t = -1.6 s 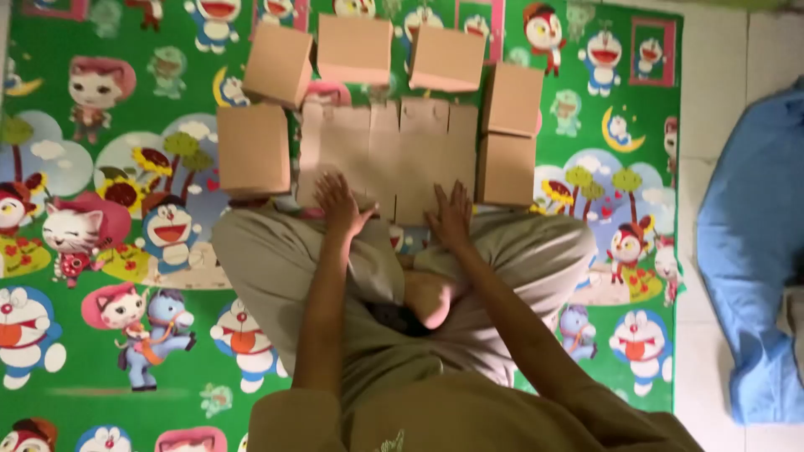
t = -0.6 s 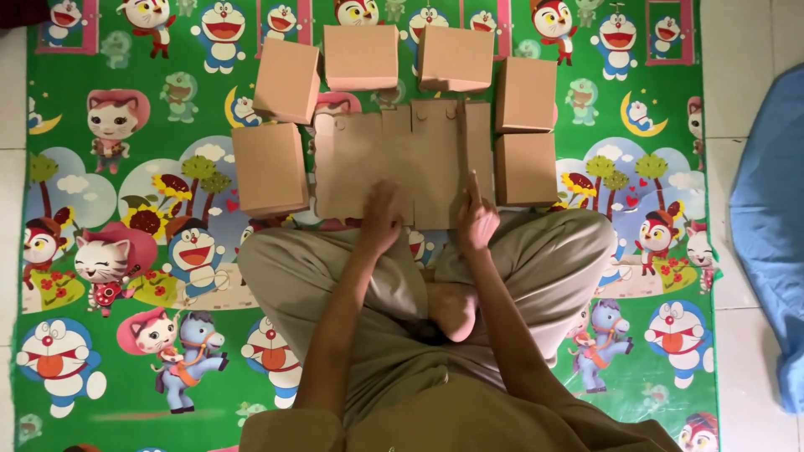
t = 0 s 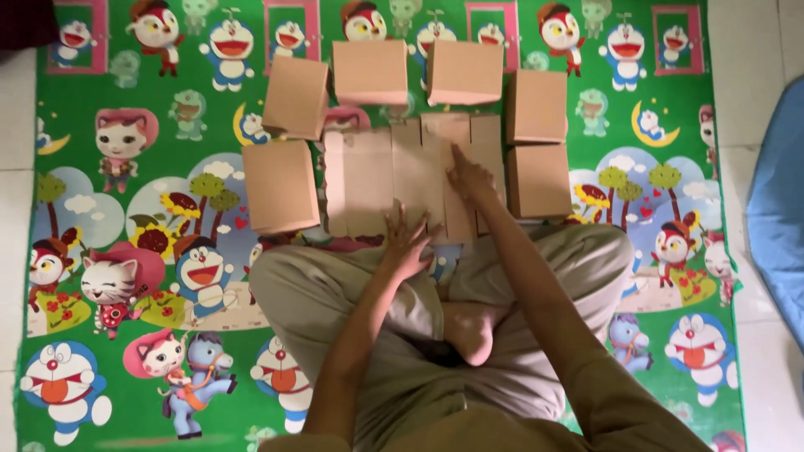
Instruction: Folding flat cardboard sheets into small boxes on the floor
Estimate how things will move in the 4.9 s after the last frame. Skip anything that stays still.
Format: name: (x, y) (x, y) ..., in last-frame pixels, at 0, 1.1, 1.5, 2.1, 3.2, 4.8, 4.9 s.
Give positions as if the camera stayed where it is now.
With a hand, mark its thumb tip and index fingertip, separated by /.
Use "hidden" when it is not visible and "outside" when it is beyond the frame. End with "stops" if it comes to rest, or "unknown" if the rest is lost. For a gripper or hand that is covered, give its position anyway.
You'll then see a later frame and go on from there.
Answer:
brown die-cut cardboard box blank: (404, 178) (404, 184) (402, 189) (386, 186) (373, 190) (387, 186) (385, 186)
left hand: (433, 254)/(443, 225) (428, 232)/(419, 211) (439, 242)/(426, 206) (400, 232)/(383, 205) (377, 225)/(335, 206) (356, 187)/(338, 189) (358, 199)/(337, 197)
right hand: (452, 172)/(455, 146) (442, 184)/(456, 179) (448, 192)/(451, 190) (398, 230)/(397, 200) (376, 206)/(397, 170) (436, 203)/(453, 170) (435, 205)/(452, 172)

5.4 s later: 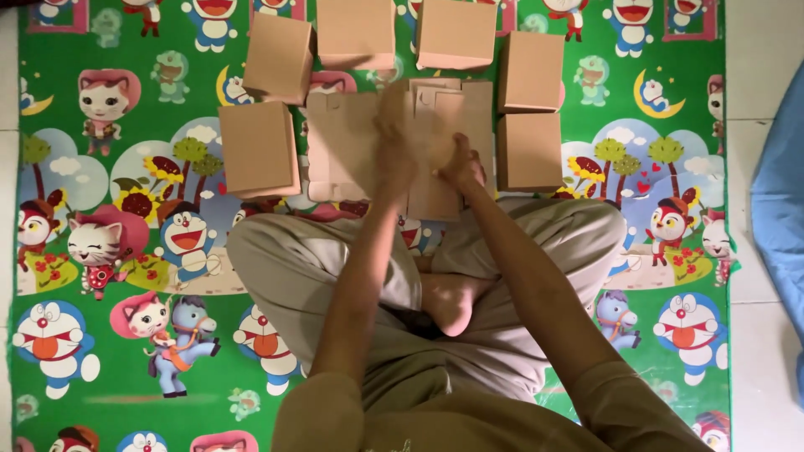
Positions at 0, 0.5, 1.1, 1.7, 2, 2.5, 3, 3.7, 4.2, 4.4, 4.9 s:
brown die-cut cardboard box blank: (417, 151) (432, 162) (430, 160) (438, 174) (422, 170) (417, 168) (415, 172) (415, 173) (407, 173) stops
left hand: (400, 145)/(389, 127) (437, 202)/(423, 155) (431, 231)/(412, 201) (387, 217)/(387, 213) (384, 213)/(381, 210) (386, 210)/(384, 210) (382, 214)/(383, 219) (442, 197)/(419, 167) (430, 217)/(440, 194) (418, 226)/(420, 199) (428, 236)/(416, 196)
right hand: (440, 172)/(458, 137) (438, 162)/(444, 157) (440, 192)/(426, 163) (490, 228)/(502, 213) (500, 225)/(494, 207) (480, 235)/(479, 212) (460, 241)/(467, 216) (467, 209)/(477, 192) (458, 219)/(454, 194) (457, 220)/(444, 192) (447, 216)/(423, 191)

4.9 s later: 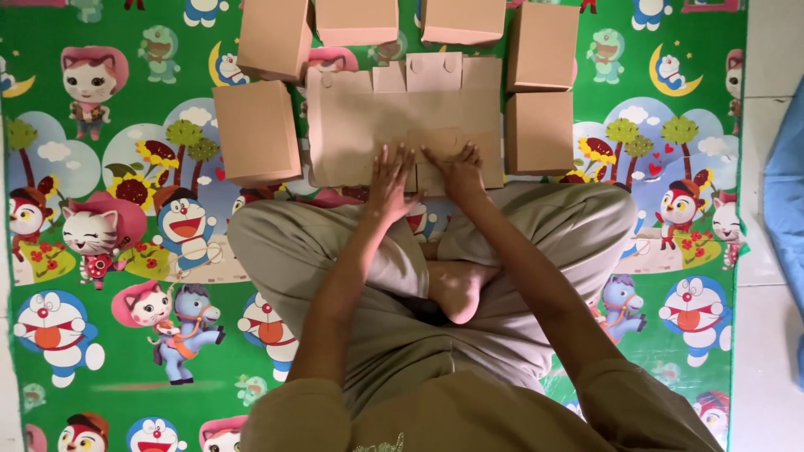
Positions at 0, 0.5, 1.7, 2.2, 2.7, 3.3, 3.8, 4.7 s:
brown die-cut cardboard box blank: (404, 122) (404, 122) (405, 119) (396, 116) (402, 111) (407, 138) (404, 142) (415, 122)
left hand: (426, 192)/(412, 151) (404, 195)/(402, 147) (329, 143)/(332, 142) (375, 181)/(350, 148) (382, 178)/(341, 141) (435, 117)/(431, 79) (455, 151)/(441, 120) (420, 119)/(399, 66)
right hand: (446, 171)/(420, 145) (449, 169)/(426, 143) (380, 152)/(383, 148) (363, 160)/(380, 121) (444, 162)/(435, 131) (478, 140)/(474, 97) (470, 124)/(474, 120) (463, 158)/(442, 114)

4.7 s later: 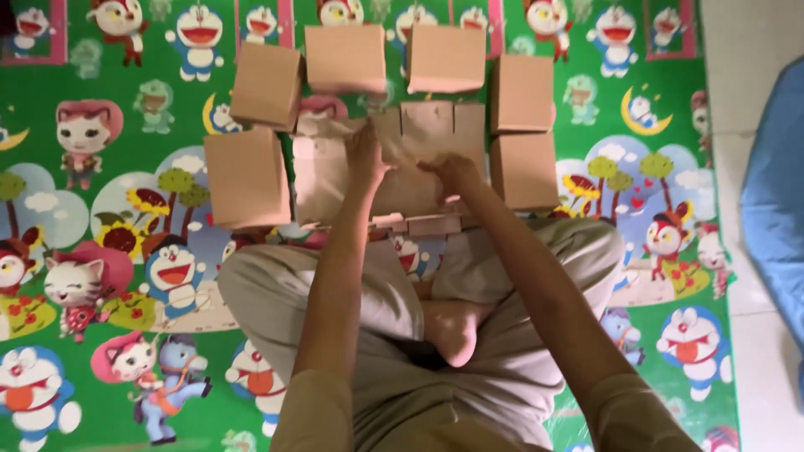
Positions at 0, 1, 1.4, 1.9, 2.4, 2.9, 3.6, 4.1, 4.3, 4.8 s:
brown die-cut cardboard box blank: (391, 172) (390, 179) (393, 181) (387, 187) (387, 189) (387, 184) (387, 188) (396, 207) (414, 184) (417, 196)
left hand: (395, 169)/(373, 123) (368, 203)/(386, 162) (371, 209)/(389, 168) (340, 174)/(324, 140) (358, 210)/(328, 164) (376, 194)/(345, 159) (411, 185)/(387, 155) (483, 219)/(484, 218) (475, 191)/(481, 183) (448, 216)/(447, 205)
right hand: (438, 204)/(416, 164) (416, 200)/(407, 165) (405, 205)/(401, 172) (402, 216)/(392, 170) (398, 215)/(390, 168) (400, 215)/(391, 167) (460, 202)/(465, 199) (457, 244)/(455, 243) (472, 231)/(474, 236) (466, 208)/(465, 206)

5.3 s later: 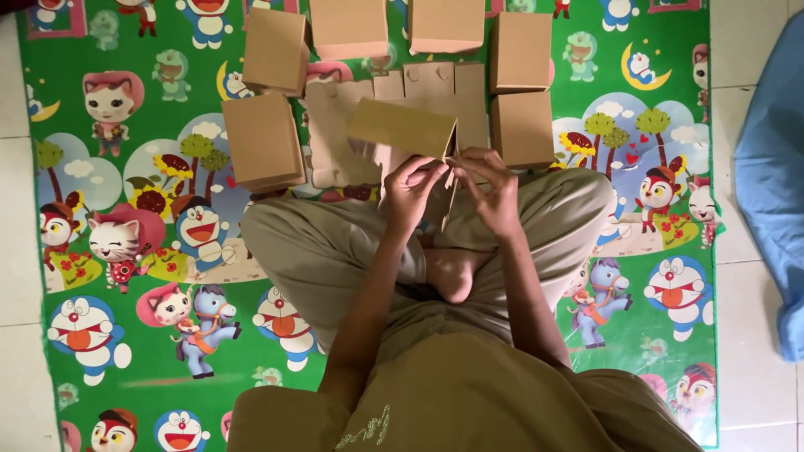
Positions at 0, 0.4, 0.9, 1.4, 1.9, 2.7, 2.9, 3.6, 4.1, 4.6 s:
brown die-cut cardboard box blank: (404, 148) (413, 147) (419, 145) (434, 123) (400, 132) (397, 145) (394, 149) (386, 153) stops
left hand: (443, 170)/(436, 159) (447, 166)/(447, 152) (454, 170)/(450, 167) (497, 190)/(497, 161) (393, 209)/(393, 204) (440, 218)/(436, 216) (429, 210)/(423, 215) (434, 213)/(426, 202) (422, 207)/(423, 204) (435, 142)/(414, 155)
right hand: (455, 168)/(454, 162) (457, 169)/(462, 165) (450, 183)/(461, 179) (470, 166)/(482, 165) (463, 208)/(461, 204) (456, 196)/(460, 193) (465, 195)/(465, 193) (431, 210)/(432, 208) (430, 206)/(433, 205) (425, 189)/(432, 185)

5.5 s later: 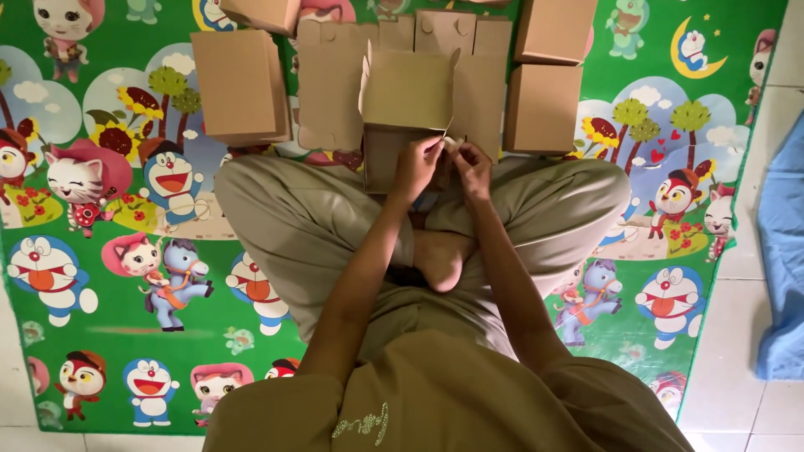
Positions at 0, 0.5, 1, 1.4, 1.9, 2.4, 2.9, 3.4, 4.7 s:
brown die-cut cardboard box blank: (407, 118) (406, 118) (411, 120) (406, 123) (412, 122) (418, 117) (400, 149) (405, 141) (410, 124)
left hand: (443, 145)/(442, 139) (444, 144)/(440, 140) (450, 150)/(445, 142) (443, 150)/(431, 143) (435, 147)/(440, 153) (435, 106)/(436, 102) (442, 129)/(440, 128) (445, 147)/(444, 138) (479, 147)/(464, 136)
right hand: (449, 147)/(453, 146) (451, 151)/(454, 154) (444, 155)/(447, 153) (444, 159)/(445, 157) (479, 107)/(472, 114) (476, 108)/(475, 105) (456, 142)/(454, 139) (458, 138)/(460, 135) (462, 141)/(472, 138)

